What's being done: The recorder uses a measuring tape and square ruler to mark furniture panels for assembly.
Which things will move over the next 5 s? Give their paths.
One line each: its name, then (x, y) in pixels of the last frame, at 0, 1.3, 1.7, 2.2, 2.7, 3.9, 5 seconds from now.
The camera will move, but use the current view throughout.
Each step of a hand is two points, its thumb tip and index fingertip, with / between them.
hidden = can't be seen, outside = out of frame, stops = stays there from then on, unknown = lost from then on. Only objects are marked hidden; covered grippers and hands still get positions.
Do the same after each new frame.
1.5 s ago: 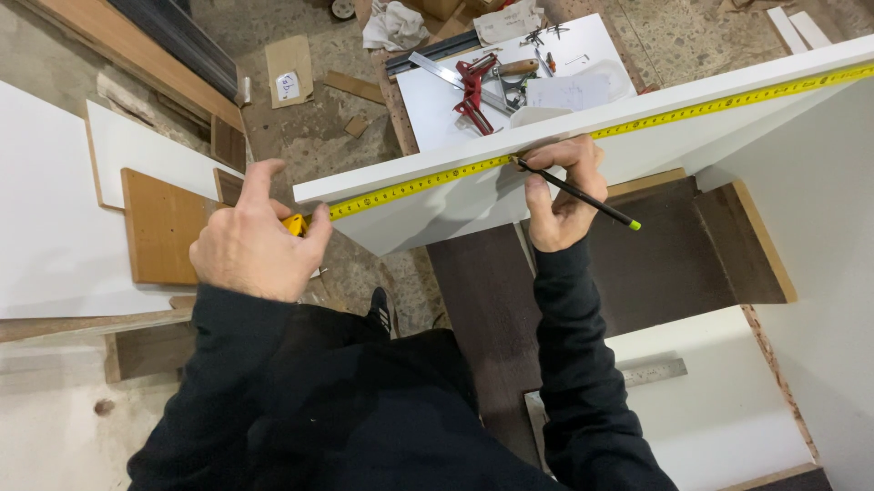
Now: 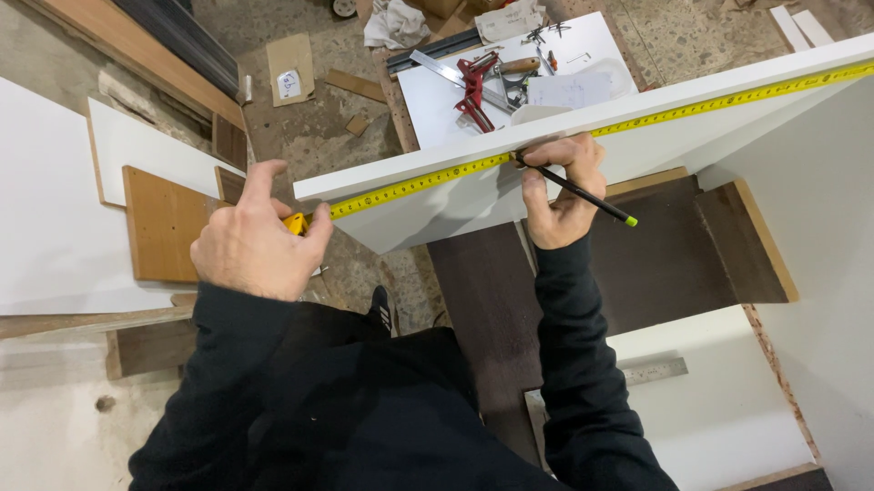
yellow tape measure: (294, 225) (295, 224) (297, 223) (301, 224) (355, 321) (554, 359) (554, 359)
black pencil with green end: (579, 192) (581, 195) (580, 196) (582, 200) (711, 374) (584, 451) (517, 279)
metal try square: (639, 372) (639, 372) (639, 372) (639, 372) (639, 372) (571, 411) (540, 215)
left hand: (321, 210)/(283, 168) (322, 211)/(285, 169) (322, 211)/(286, 170) (326, 212)/(289, 171) (355, 305)/(336, 265) (550, 440)/(563, 396) (479, 205)/(500, 176)
right hand: (530, 175)/(531, 165) (531, 176)/(534, 166) (531, 178)/(533, 166) (533, 181)/(533, 171) (715, 334)/(712, 300) (562, 404)/(581, 429) (506, 235)/(527, 248)

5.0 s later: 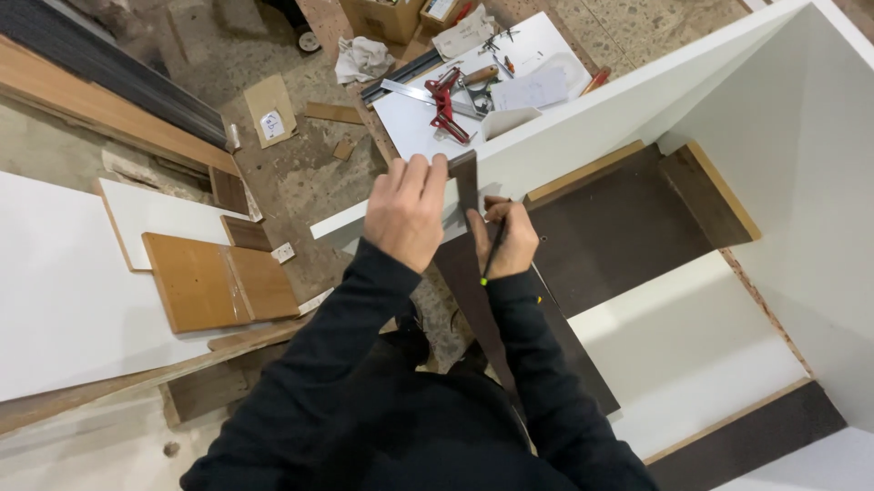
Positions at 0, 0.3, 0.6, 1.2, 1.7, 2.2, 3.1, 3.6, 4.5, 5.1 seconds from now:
black pencil with green end: (494, 245) (485, 235) (487, 236) (489, 236) (536, 260) (517, 224) (515, 218) (517, 214) (521, 218) (533, 238)
metal try square: (464, 177) (467, 172) (471, 171) (473, 172) (475, 177) (476, 178) (474, 181) (474, 180) (477, 181) (486, 187)
left hand: (432, 188)/(439, 158) (451, 184)/(441, 151) (462, 178)/(441, 173) (466, 180)/(441, 174) (463, 179)/(439, 173) (463, 180)/(440, 175) (463, 182)/(440, 177) (462, 183)/(439, 178) (465, 183)/(442, 180) (474, 185)/(449, 181)
right hand: (473, 210)/(495, 215) (464, 200)/(485, 208) (469, 198)/(488, 208) (471, 197)/(487, 204) (519, 215)/(506, 207) (497, 201)/(500, 191) (500, 194)/(497, 184) (505, 191)/(496, 183) (508, 192)/(498, 184) (525, 213)/(514, 204)

